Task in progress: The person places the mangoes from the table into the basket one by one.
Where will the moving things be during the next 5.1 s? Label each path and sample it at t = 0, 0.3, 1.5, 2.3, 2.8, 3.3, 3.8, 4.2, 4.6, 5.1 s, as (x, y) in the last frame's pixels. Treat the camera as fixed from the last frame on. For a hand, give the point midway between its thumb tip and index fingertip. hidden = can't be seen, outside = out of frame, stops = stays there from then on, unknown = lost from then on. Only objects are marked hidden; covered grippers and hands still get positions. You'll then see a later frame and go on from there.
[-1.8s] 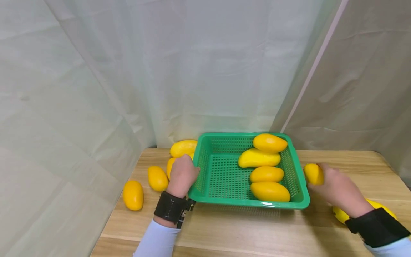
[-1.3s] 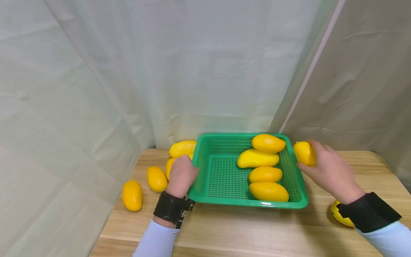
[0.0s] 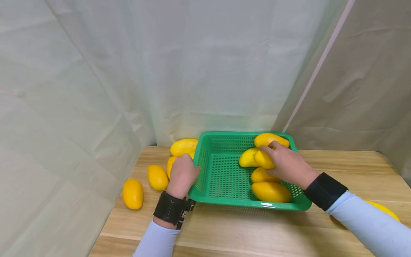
large wrinkled yellow mango: (380, 208) (380, 208) (380, 208) (380, 208) (380, 208) (380, 208) (358, 215) (355, 214) (352, 211) (345, 204)
right hand: (256, 161) (257, 162) (262, 162) (287, 157) (318, 170) (344, 204) (346, 212) (344, 213) (341, 211) (337, 207)

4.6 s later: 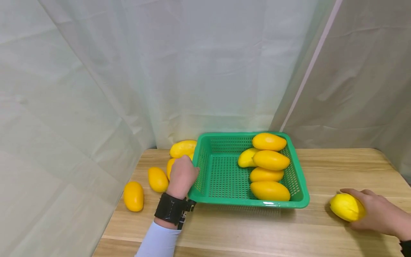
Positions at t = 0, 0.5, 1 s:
large wrinkled yellow mango: (349, 208) (341, 201) (332, 182)
right hand: (339, 208) (335, 205) (330, 186)

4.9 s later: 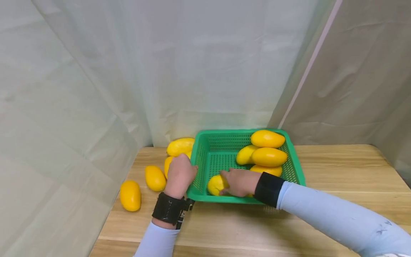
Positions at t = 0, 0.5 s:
large wrinkled yellow mango: (220, 186) (229, 186)
right hand: (213, 184) (225, 170)

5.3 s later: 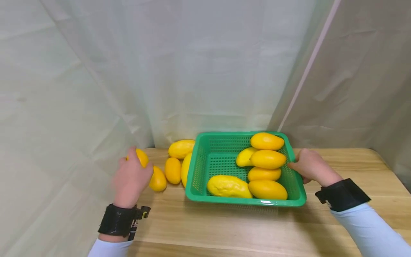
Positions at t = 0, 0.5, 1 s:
plump orange-yellow mango: (139, 159) (184, 138) (221, 139)
left hand: (133, 155) (178, 136) (213, 140)

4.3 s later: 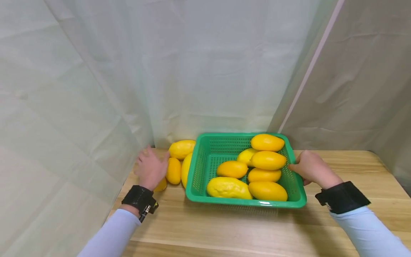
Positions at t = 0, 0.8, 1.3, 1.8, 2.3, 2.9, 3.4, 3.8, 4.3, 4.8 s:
tapered orange-yellow mango: (160, 183) (160, 183) (157, 177) (157, 179) (155, 181) (149, 174) (147, 161) (152, 148) (180, 132) (212, 131)
left hand: (151, 150) (149, 163) (147, 167) (145, 173) (143, 177) (139, 173) (140, 162) (145, 147) (175, 131) (203, 132)

